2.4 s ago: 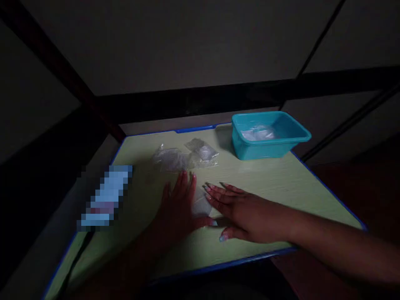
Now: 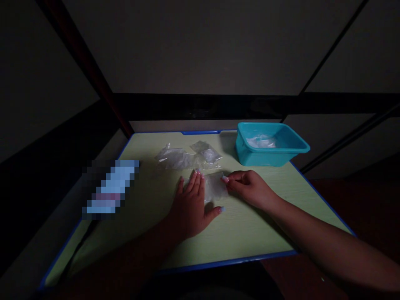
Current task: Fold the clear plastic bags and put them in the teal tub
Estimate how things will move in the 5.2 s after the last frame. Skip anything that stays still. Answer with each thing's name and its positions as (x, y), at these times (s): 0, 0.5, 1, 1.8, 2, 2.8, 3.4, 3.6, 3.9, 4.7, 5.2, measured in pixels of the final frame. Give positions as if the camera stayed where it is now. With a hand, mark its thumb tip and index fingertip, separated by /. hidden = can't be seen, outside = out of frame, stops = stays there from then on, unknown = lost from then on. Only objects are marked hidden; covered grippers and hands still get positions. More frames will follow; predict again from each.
clear plastic bag: (211, 187) (209, 186) (205, 188) (211, 187) (211, 193) (207, 193) (209, 196) (209, 197) (208, 197) (200, 196) (199, 193)
left hand: (220, 208)/(206, 179) (230, 222)/(216, 183) (228, 220)/(215, 191) (213, 199)/(205, 196) (204, 185)/(200, 188) (205, 198)/(202, 178) (212, 211)/(204, 175) (207, 200)/(203, 172) (208, 205)/(204, 180) (198, 185)/(191, 160) (188, 178)/(185, 157)
right hand: (222, 182)/(227, 191) (221, 183)/(218, 193) (216, 183)/(213, 171) (217, 184)/(224, 185) (216, 188)/(222, 189) (214, 187)/(208, 176) (211, 188)/(207, 182) (213, 188)/(205, 184) (212, 190)/(207, 182) (207, 222)/(193, 197) (201, 222)/(188, 199)

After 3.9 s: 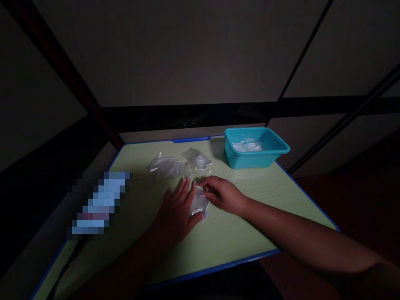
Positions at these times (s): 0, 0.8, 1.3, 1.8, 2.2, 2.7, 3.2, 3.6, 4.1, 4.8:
clear plastic bag: (199, 203) (191, 203) (190, 200) (198, 211) (199, 199) (201, 202) (197, 203) (199, 201) (196, 205) (196, 195)
left hand: (201, 212)/(196, 187) (189, 193)/(181, 168) (179, 187)/(175, 166) (209, 217)/(208, 181) (178, 200)/(182, 167) (181, 192)/(187, 182) (195, 212)/(187, 207) (193, 198)/(186, 191) (198, 191)/(195, 186) (192, 187)/(193, 182)
right hand: (204, 196)/(199, 189) (200, 229)/(185, 205) (194, 230)/(180, 207) (192, 220)/(183, 201) (193, 232)/(179, 209) (203, 187)/(207, 185) (201, 195)/(208, 195) (203, 198)/(208, 197) (203, 202)/(208, 199) (202, 198)/(204, 199)

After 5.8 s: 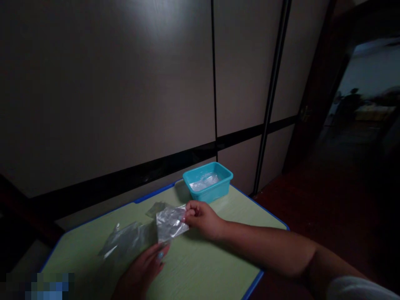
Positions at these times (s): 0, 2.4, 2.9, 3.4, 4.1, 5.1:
clear plastic bag: (171, 223) (202, 182) (201, 183) (202, 183) stops
left hand: (159, 254)/(162, 248) (154, 251)/(164, 250) (151, 250)/(163, 250) (150, 248)/(157, 250) (150, 261)/(143, 244) (145, 259)/(145, 243)
right hand: (180, 219)/(186, 215) (189, 178)/(190, 176) (193, 184)/(193, 181) unknown

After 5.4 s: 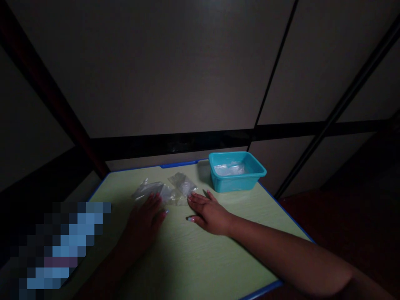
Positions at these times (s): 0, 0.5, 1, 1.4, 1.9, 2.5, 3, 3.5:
clear plastic bag: (173, 196) (180, 197) (175, 223) (177, 229) (178, 233) (167, 234) (170, 238) (175, 252)
left hand: (162, 212)/(163, 199) (168, 219)/(174, 200) (170, 213)/(164, 193) (174, 218)/(175, 206) (175, 224)/(175, 209) (172, 223)/(170, 232) (174, 221)/(169, 240) (171, 221)/(173, 214)
right hand: (190, 221)/(184, 202) (185, 234)/(175, 213) (193, 228)/(176, 229) (195, 212)/(188, 212) (202, 201)/(197, 200) (188, 243)/(183, 218) (190, 232)/(185, 226) (192, 225)/(191, 226)

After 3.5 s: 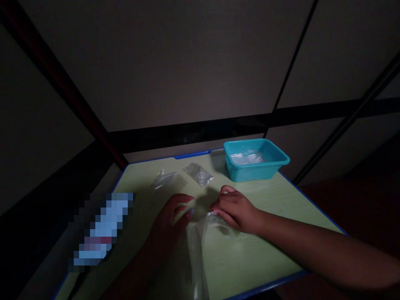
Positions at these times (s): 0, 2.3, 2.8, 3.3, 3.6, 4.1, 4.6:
clear plastic bag: (200, 238) (196, 204) (197, 210) (195, 212) (193, 213) (189, 209) (201, 217)
left hand: (193, 209)/(193, 202) (181, 191)/(194, 185) (189, 201)/(193, 197) unknown
right hand: (214, 212)/(212, 213) (210, 217)/(208, 215) (214, 219)/(195, 211) (214, 218)/(198, 208) (210, 231)/(194, 206) (219, 198)/(208, 203) (210, 215)/(206, 205)

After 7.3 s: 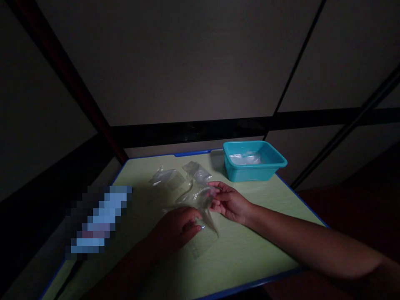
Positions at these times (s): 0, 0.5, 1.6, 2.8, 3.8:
left hand: (199, 228)/(201, 222) (204, 238)/(206, 222) (213, 261)/(215, 224) (207, 245)/(210, 227) (210, 248)/(215, 228)
right hand: (212, 198)/(212, 185) (210, 200)/(218, 188) (203, 231)/(197, 200) (204, 214)/(204, 214) (206, 216)/(208, 215)

